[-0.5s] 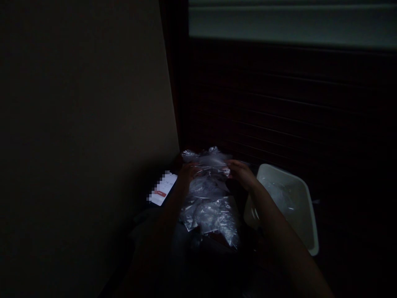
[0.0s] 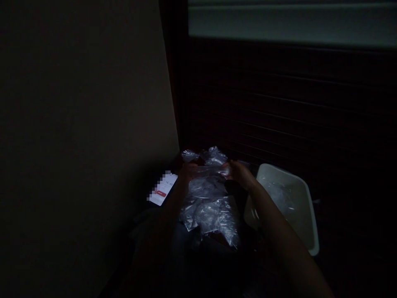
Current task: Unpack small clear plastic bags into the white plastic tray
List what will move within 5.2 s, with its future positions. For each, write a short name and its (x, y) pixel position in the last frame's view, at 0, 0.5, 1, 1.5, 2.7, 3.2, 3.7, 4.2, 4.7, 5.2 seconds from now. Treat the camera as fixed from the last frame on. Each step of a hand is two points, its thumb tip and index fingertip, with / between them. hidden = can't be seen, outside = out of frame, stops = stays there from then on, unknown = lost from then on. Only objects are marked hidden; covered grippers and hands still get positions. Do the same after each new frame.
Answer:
left hand: (193, 163)/(196, 166) (198, 169)/(196, 163) (197, 166)/(194, 161) unknown
right hand: (229, 162)/(225, 166) (225, 167)/(226, 160) (222, 172)/(221, 170) (225, 167)/(226, 166) (224, 170)/(225, 168) (227, 169)/(225, 167) (225, 165)/(225, 164) (222, 173)/(225, 172) (224, 168)/(226, 166) (223, 168)/(223, 166)

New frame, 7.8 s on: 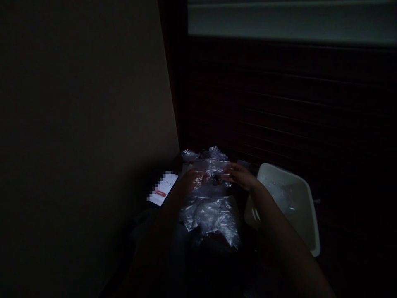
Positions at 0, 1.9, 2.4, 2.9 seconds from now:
small clear plastic bag: (210, 172) (212, 177) (212, 176) (211, 183)
right hand: (224, 171)/(225, 168) (222, 169)/(220, 166) (221, 175)/(221, 171) (220, 180)/(219, 175)

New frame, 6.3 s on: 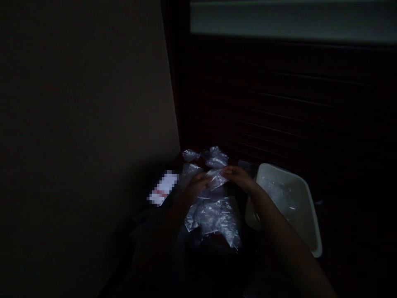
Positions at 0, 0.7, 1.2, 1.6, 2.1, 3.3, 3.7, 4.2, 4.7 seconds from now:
small clear plastic bag: (215, 179) (215, 178) (216, 167) (270, 161) (269, 194) (265, 198) hidden hidden hidden
right hand: (220, 173)/(221, 174) (218, 176)/(220, 176) (222, 168)/(225, 169) (276, 162)/(273, 160) (269, 195)/(261, 189) (276, 196)/(258, 184) (240, 183)/(232, 178) (214, 191)/(212, 189) (216, 185)/(214, 185)

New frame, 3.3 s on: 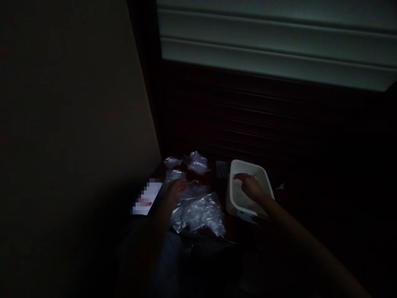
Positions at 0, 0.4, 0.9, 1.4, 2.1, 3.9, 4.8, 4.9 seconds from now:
small clear plastic bag: hidden (194, 191) (188, 192) (189, 187) (194, 177) stops
right hand: (246, 185)/(233, 178) (218, 179)/(211, 176) (197, 192)/(196, 190) (199, 185)/(197, 186) (203, 173)/(202, 175) (202, 169)/(206, 171) (210, 163)/(213, 166) (210, 163)/(213, 166)

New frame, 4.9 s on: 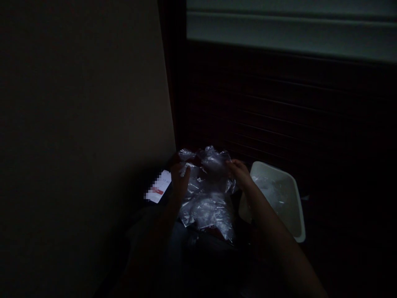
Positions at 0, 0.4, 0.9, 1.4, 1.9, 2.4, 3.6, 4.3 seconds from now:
small clear plastic bag: (208, 172) (217, 175) (210, 170) (207, 172) (206, 172) (205, 173) (207, 179) (207, 177)
left hand: (190, 167)/(184, 166) (223, 197)/(220, 184) unknown
right hand: (227, 161)/(230, 165) (226, 163)/(228, 166) (226, 161)/(226, 164) (218, 173)/(216, 168) (220, 170)/(218, 168) (221, 169)/(219, 167) (225, 163)/(220, 168) (221, 173)/(221, 168)

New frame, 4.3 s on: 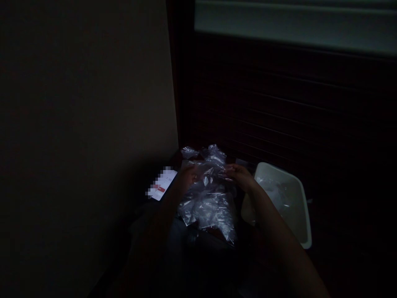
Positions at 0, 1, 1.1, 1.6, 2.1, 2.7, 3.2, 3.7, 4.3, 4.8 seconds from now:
right hand: (224, 172)/(225, 168) (224, 172)/(227, 170) (225, 172)/(227, 170) (226, 172)/(225, 169) (228, 168)/(225, 165) (228, 169)/(227, 164) (226, 170)/(225, 163) (224, 171)/(223, 164) (219, 174)/(218, 171) (217, 177)/(216, 178)

